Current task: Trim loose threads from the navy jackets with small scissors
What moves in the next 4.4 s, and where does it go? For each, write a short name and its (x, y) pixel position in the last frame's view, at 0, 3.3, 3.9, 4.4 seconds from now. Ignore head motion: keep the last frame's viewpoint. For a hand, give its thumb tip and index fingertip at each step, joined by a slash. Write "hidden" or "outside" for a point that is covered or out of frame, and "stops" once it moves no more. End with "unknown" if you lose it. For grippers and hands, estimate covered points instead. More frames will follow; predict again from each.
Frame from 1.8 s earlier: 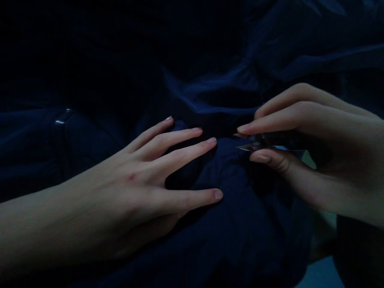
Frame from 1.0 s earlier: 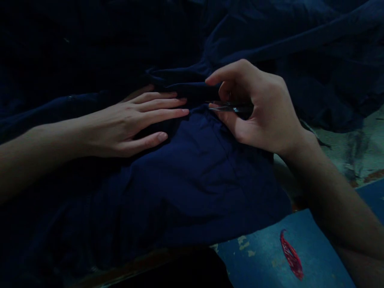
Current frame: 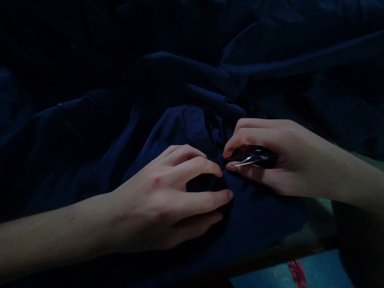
small metal thread scissors: (255, 158) hidden hidden (139, 235)
navy zip jacket: (144, 132) (147, 127) (93, 98) (57, 97)
left hand: (211, 206)/(234, 205) outside outside (88, 241)/(95, 203)

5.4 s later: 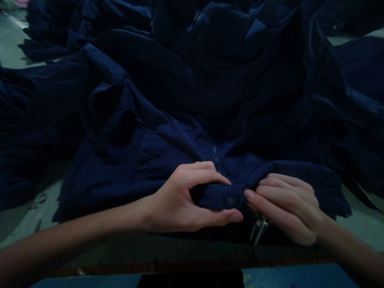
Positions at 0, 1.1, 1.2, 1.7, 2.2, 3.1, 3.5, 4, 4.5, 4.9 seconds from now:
small metal thread scissors: (260, 227) (259, 210) (258, 211) (257, 218) (253, 186) (233, 194) (251, 194) (235, 196) (236, 202) (244, 218)
navy zip jacket: (210, 116) (208, 119) (209, 119) (206, 130) (208, 127) (209, 132) stops
left hand: (242, 221)/(236, 193) (225, 200)/(226, 186) (225, 200)/(228, 183) (228, 205)/(227, 190) (224, 200)/(225, 190) (228, 205)/(226, 193) (227, 203)/(226, 195) (226, 204)/(231, 196) (224, 204)/(232, 199) (224, 225)/(235, 200)
right hand: (254, 201)/(244, 203) (233, 189)/(228, 186) (232, 189)/(228, 188) (229, 197)/(230, 196) (255, 198)/(238, 175) (231, 192)/(233, 187) (240, 195)/(236, 184) (235, 198)/(227, 189) (233, 205)/(227, 187) (237, 211)/(227, 198)

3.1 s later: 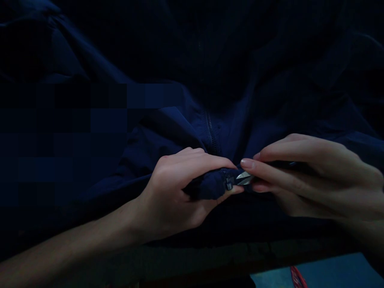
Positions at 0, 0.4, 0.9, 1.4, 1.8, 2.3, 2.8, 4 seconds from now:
small metal thread scissors: (251, 178) (281, 174) (253, 180) (258, 188) (272, 209) (275, 203) (251, 189) (276, 179)
left hand: (242, 192)/(239, 177) (240, 189)/(239, 180) (239, 191)/(247, 180) (236, 191)/(249, 184) (242, 221)/(256, 186) (237, 194)/(234, 192) (235, 200)/(226, 199) (235, 195)/(233, 197)
right hand: (245, 175)/(249, 168) (261, 176)/(256, 163) (252, 182)/(242, 171) (252, 193)/(243, 169) (258, 200)/(241, 184) (280, 218)/(253, 183) (251, 194)/(245, 182) (263, 181)/(260, 167)

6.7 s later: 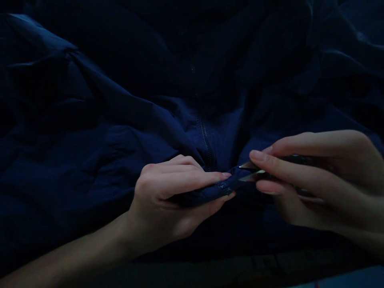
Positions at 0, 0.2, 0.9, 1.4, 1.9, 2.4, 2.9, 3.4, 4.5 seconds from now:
small metal thread scissors: hidden (246, 181) (246, 181) (247, 182) (245, 186) (243, 190) (242, 194) (245, 191) (239, 193)
left hand: (227, 194)/(236, 188) (224, 193)/(236, 185) (225, 191)/(237, 183) (225, 193)/(238, 183) (223, 196)/(220, 182) (229, 211)/(223, 202) (229, 204)/(231, 201) (228, 200)/(232, 203) (229, 200)/(233, 203)

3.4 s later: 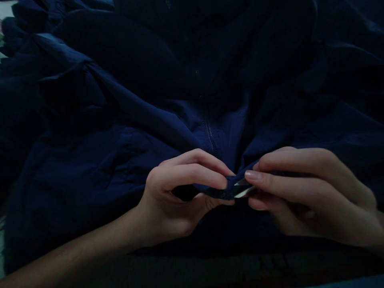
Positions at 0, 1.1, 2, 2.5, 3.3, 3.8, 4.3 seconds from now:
small metal thread scissors: (248, 188) (243, 190) (280, 205) (281, 198) (254, 204) (239, 204) (238, 207)
navy zip jacket: (203, 102) (203, 101) (203, 102) (200, 103) (199, 105) (199, 110) (200, 112)
left hand: (233, 197)/(236, 200) (234, 197)/(237, 199) (232, 189)/(238, 193) (238, 210)/(244, 179) (234, 214)/(213, 227) (225, 220)/(202, 232) (224, 220)/(204, 236)
right hand: (253, 183)/(245, 182) (255, 187)/(241, 188) (253, 194)/(235, 185) (260, 189)/(243, 188) (253, 220)/(236, 199) (240, 216)/(230, 198) (240, 215)/(227, 204)

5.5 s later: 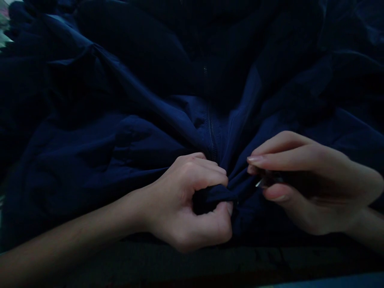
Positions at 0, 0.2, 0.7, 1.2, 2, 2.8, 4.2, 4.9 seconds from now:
small metal thread scissors: (267, 180) (283, 175) (325, 233) (296, 173) (315, 222) (301, 175) (281, 163) (294, 197)
navy zip jacket: (208, 99) (208, 96) stops
left hand: (223, 207)/(201, 214) (231, 199)/(226, 205) (220, 189)/(229, 193) (262, 241)/(242, 180) (236, 190)/(240, 184) (238, 193)/(237, 185) (236, 169)/(211, 198) (239, 207)/(237, 208)
right hand: (252, 192)/(249, 177) (260, 228)/(256, 171) (260, 187)/(263, 203) (263, 199)/(258, 234) (255, 184)/(243, 189) (250, 177)/(254, 174) (247, 168)/(254, 161) (247, 200)/(248, 188)

